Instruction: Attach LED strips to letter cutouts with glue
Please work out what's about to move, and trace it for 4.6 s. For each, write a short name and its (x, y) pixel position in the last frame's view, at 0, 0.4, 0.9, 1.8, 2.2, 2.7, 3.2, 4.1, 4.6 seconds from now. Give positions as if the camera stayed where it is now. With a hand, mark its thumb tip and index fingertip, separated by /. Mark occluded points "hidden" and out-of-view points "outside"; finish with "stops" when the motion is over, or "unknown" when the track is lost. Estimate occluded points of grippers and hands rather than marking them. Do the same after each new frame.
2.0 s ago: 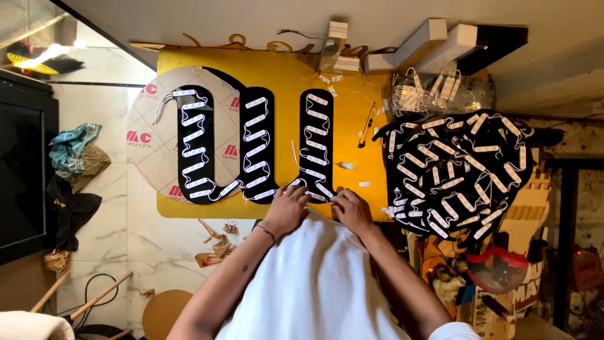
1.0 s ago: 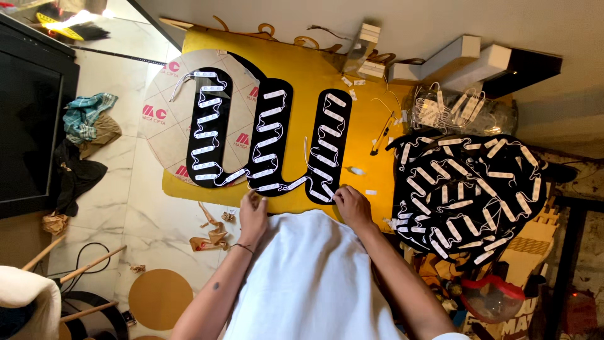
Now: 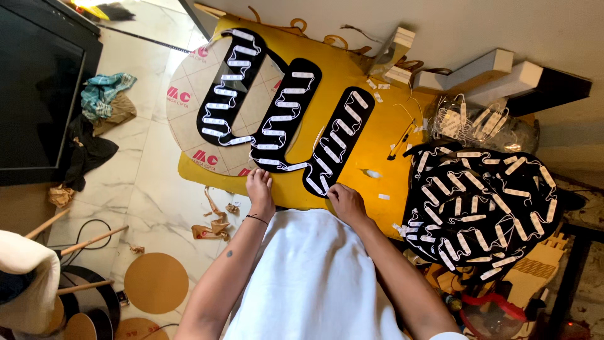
left hand: (259, 168)/(258, 166) (317, 216)/(322, 197) (316, 215)/(322, 193) (315, 215)/(323, 194) (315, 217)/(321, 195) (319, 217)/(323, 192) (319, 212)/(323, 193) (318, 216)/(322, 194) (314, 213)/(323, 192)

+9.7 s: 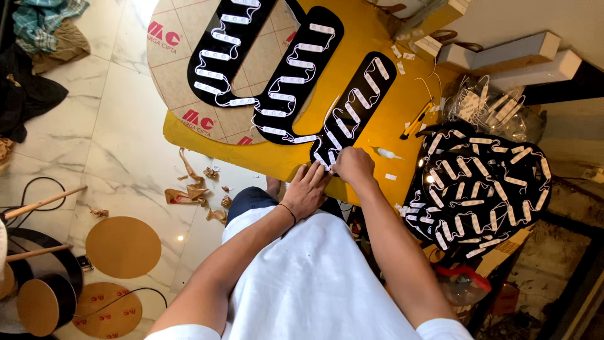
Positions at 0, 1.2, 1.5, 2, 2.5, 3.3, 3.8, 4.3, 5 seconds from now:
small white glue bottle: (386, 153) (378, 159) (366, 156) (358, 155) (355, 155) (387, 147) stops
right hand: (335, 167)/(339, 165) (378, 160)/(378, 165) (363, 154)/(370, 163) (352, 156)/(362, 158) (349, 156)/(359, 157) (376, 149)/(385, 144) (360, 162)/(368, 162) (336, 166)/(340, 166) (336, 165)/(338, 164)

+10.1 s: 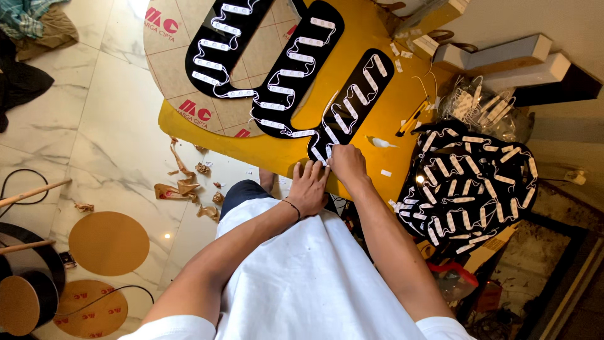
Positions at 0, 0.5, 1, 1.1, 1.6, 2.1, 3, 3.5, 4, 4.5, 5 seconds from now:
yellow and black utility knife: (412, 117) (412, 117) (412, 117) (412, 117) (412, 117) (412, 117) (412, 117) (412, 117) (412, 117) (412, 117) (428, 145)
left hand: (328, 197)/(329, 166) (327, 196)/(330, 166) (327, 195)/(330, 167) (326, 195)/(328, 166) (322, 187)/(329, 165) (321, 185)/(328, 168) (319, 184)/(326, 168) (319, 183)/(328, 168) (321, 189)/(329, 167) stops
right hand: (331, 161)/(335, 158) (332, 160)/(336, 159) (333, 160)/(336, 160) (333, 161)/(336, 160) (335, 161)/(338, 158) (330, 147)/(330, 148) (337, 162)/(337, 165) (335, 162)/(340, 157) (336, 159)/(336, 162) (409, 144)/(404, 147) (410, 147)/(413, 144)

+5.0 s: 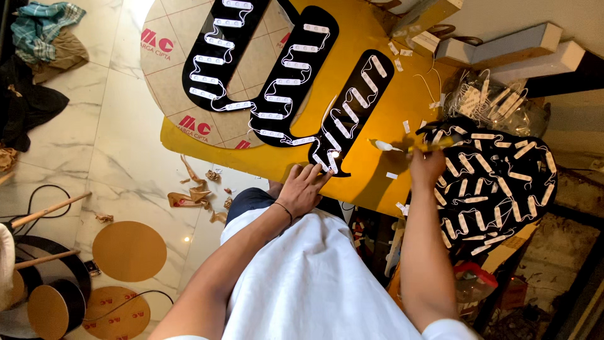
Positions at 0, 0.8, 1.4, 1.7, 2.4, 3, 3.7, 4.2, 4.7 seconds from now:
yellow and black utility knife: (432, 145) (344, 178) (343, 180) (340, 176) (341, 178) (343, 182) stops
left hand: (321, 197)/(331, 172) (323, 197)/(331, 174) (322, 197)/(331, 175) (322, 196)/(331, 174) (322, 196)/(331, 175) (295, 201)/(299, 190) (230, 211)/(228, 206) (254, 192)/(250, 186) (273, 188)/(277, 180)
right hand: (414, 148)/(417, 144) (335, 172)/(335, 167) (336, 173)/(336, 169) (333, 170)/(334, 167) (333, 171)/(334, 168) stops

